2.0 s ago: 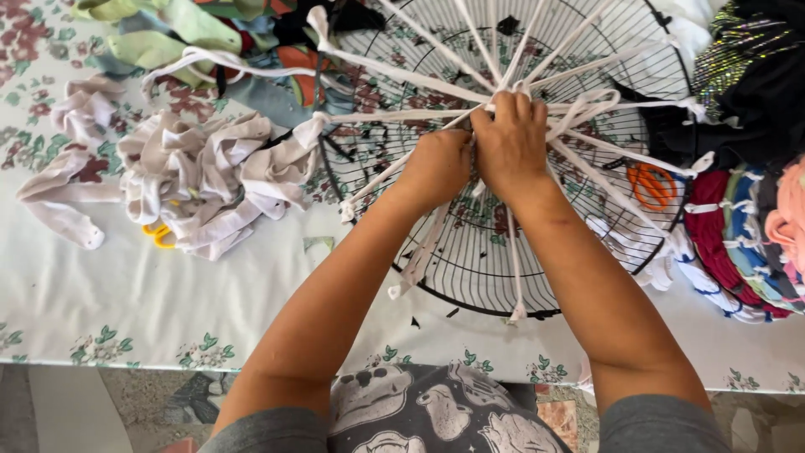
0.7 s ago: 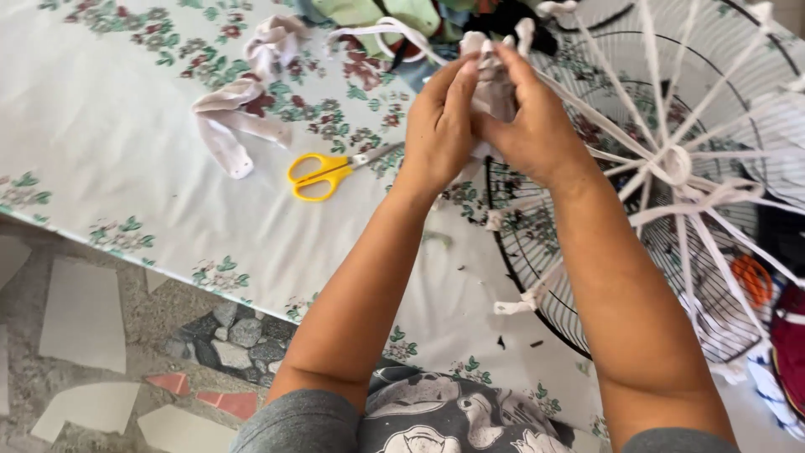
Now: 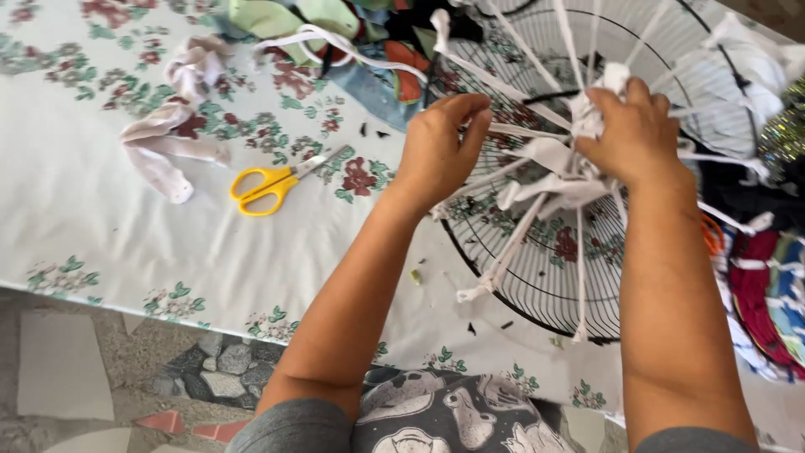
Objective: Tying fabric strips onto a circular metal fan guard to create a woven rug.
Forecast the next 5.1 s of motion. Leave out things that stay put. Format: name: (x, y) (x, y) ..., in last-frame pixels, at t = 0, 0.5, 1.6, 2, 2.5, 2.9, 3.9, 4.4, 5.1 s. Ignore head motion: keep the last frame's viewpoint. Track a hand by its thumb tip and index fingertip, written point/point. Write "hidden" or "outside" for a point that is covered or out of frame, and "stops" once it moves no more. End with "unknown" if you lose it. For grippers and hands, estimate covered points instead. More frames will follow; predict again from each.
bundle of pale pink fabric strips: (581, 145) (592, 124) (581, 116) (596, 131) (604, 125) (601, 123) (640, 115) stops
flat pale pink fabric strip: (157, 142) (157, 142) (427, 116) (507, 90) stops
crumpled pale pink fabric strip: (197, 65) (197, 65) (558, 141) (604, 126) hidden hidden hidden hidden hidden
long thin white fabric strip: (330, 42) (330, 42) (330, 42) (330, 42) (282, 38) (289, 71) (383, 107) (377, 104) (376, 98)
left hand: (485, 114)/(484, 104) (300, 108)/(299, 92) (529, 152)/(545, 122) (394, 37)/(421, 17) (371, 64)/(371, 56) (361, 81)/(356, 55) (500, 120)/(500, 129) (520, 149)/(514, 140) (508, 134)/(511, 142)
right hand: (584, 142)/(591, 89) (388, 107)/(390, 86) (561, 154)/(559, 134) (597, 126)/(590, 117) (581, 131)/(578, 132) (565, 139)/(573, 133) (533, 134)/(530, 113) (534, 134)/(542, 119) (525, 148)/(535, 113)

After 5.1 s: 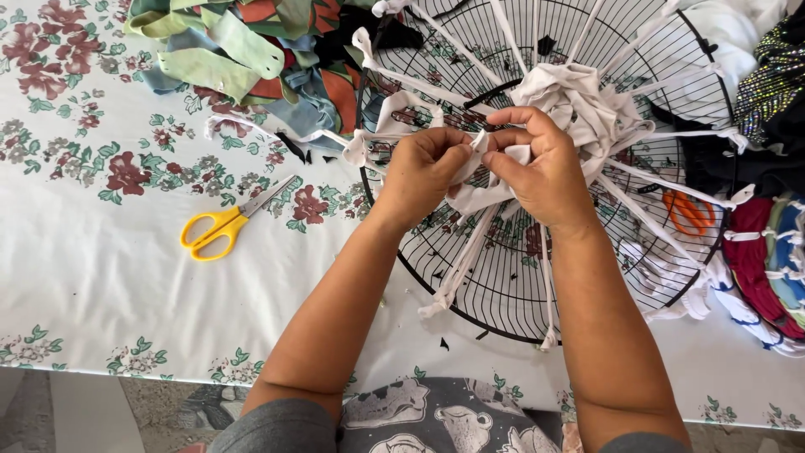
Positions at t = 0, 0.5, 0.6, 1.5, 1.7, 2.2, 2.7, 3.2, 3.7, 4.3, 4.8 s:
long thin white fabric strip: (327, 136) (329, 136) (329, 137) (331, 144) (325, 153) (357, 180) (367, 178) (376, 179) (380, 179) (376, 188) (372, 198)
left hand: (469, 146)/(475, 151) (466, 138)/(465, 134) (474, 149)/(470, 137) (480, 161)/(480, 146) (487, 177)/(486, 161) (514, 177)/(510, 174) (496, 172)/(504, 178) (493, 187)/(493, 183) (497, 180)/(498, 187) (497, 184)/(500, 190) (497, 181)/(503, 184)
right hand: (487, 156)/(489, 122) (490, 159)/(493, 120) (496, 159)/(489, 132) (489, 155)/(492, 138) (496, 165)/(498, 146) (522, 178)/(520, 166) (511, 189)/(516, 183) (517, 190)/(510, 181) (508, 189)/(510, 185) (510, 187)/(525, 153) (509, 187)/(522, 156)

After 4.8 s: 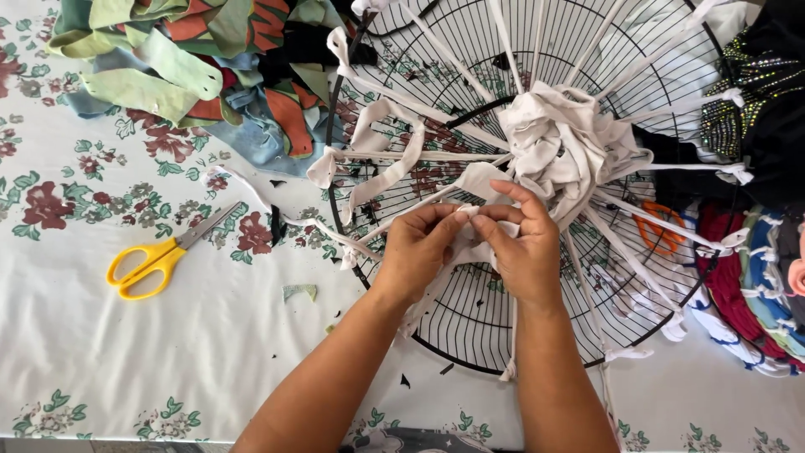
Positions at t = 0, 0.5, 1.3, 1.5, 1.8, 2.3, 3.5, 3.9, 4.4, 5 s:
flat pale pink fabric strip: (386, 146) (386, 146) (386, 146) (386, 146) (386, 146) (381, 137) (423, 150) (426, 148) (436, 147) (440, 164)
long thin white fabric strip: (330, 232) (328, 233) (326, 229) (266, 196) (266, 196) (266, 196) (321, 232) (327, 231) (334, 229) (341, 239)
left hand: (464, 215)/(471, 216) (484, 238)/(482, 230) (442, 207)/(442, 203) (376, 168)/(385, 171) (328, 152)/(344, 153) (368, 164)/(371, 153) (455, 208)/(463, 200) (459, 216)/(469, 203) (465, 217)/(465, 210) (488, 240)/(491, 227)
right hand: (477, 220)/(490, 186) (486, 222)/(507, 184) (473, 201)/(484, 186) (414, 219)/(415, 206) (379, 216)/(371, 197) (383, 204)/(377, 190) (471, 213)/(469, 209) (475, 212)/(469, 187) (484, 201)/(487, 197) (511, 223)/(508, 217)

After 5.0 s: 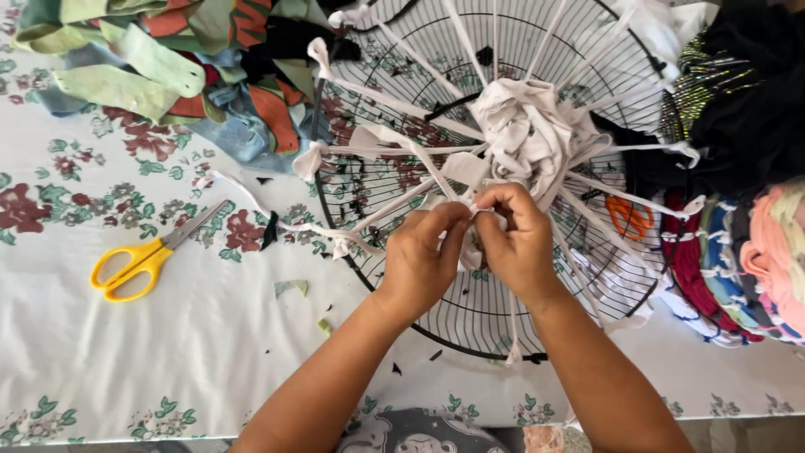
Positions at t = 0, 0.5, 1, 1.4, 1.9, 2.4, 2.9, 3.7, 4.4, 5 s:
flat pale pink fabric strip: (413, 151) (405, 149) (412, 154) (411, 158) (414, 153) (408, 152) (409, 151) (409, 153) (512, 147) (417, 147)
left hand: (462, 225)/(465, 212) (480, 210)/(484, 203) (496, 203)/(492, 196) (495, 178)/(499, 191) (490, 170)/(495, 184) (502, 173)/(504, 170) (500, 165)/(508, 171) (509, 149)/(504, 164) (483, 165)/(481, 185) (513, 97)/(507, 101)
right hand: (484, 208)/(481, 202) (501, 219)/(503, 209) (509, 216)/(516, 207) (513, 222)/(517, 216) (515, 212)/(523, 203) (515, 175)/(515, 178) (514, 173)/(509, 178) (521, 152)/(523, 158) (583, 84)/(595, 125) (521, 83)/(519, 129)

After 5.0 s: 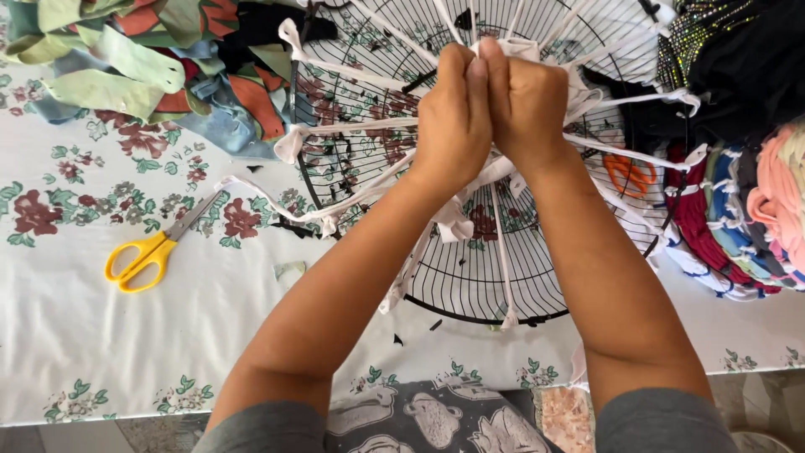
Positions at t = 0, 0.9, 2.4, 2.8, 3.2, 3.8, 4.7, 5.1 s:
flat pale pink fabric strip: (392, 126) (451, 107) (481, 107) (480, 106) (490, 93) (509, 82) (522, 88) (517, 90)
left hand: (479, 65)/(475, 70) (424, 95)/(417, 102) (385, 101)/(384, 110) (369, 99)/(373, 113) (387, 108)/(381, 120) (495, 56)/(487, 59) (494, 90)/(482, 89) (486, 113)/(478, 117)
right hand: (485, 50)/(493, 98) (543, 34)/(549, 82) (587, 30)/(590, 79) (582, 49)/(581, 84) (631, 28)/(624, 38) (531, 60)/(557, 46) (568, 39)/(568, 86) (553, 31)/(543, 46)

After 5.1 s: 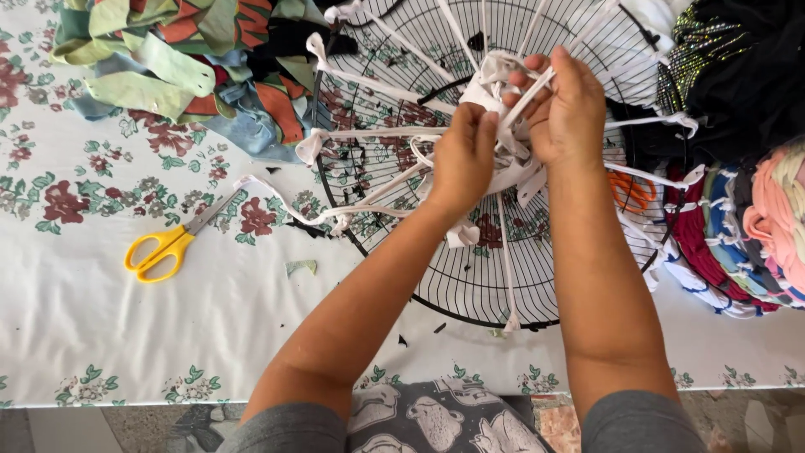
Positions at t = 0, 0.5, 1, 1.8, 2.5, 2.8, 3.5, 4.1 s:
flat pale pink fabric strip: (526, 98) (504, 100) (496, 103) (503, 110) (506, 139) (506, 127) (508, 99) (496, 68)
long thin white fabric strip: (321, 216) (324, 216) (330, 213) (335, 214) (331, 215) (338, 211) (501, 191) (505, 189)
left hand: (495, 119)/(487, 123) (483, 96)/(488, 103) (489, 101)/(495, 109) (496, 108)/(494, 104) (494, 127)/(500, 129) (486, 100)/(493, 112) (377, 49)/(380, 52) (395, 51)/(395, 48)
right hand: (563, 44)/(552, 58) (527, 88)/(531, 83) (506, 110)/(506, 106) (509, 112)/(508, 105) (512, 136)/(514, 127) (515, 132)/(521, 127) (589, 113)/(595, 102) (593, 97)/(597, 87)

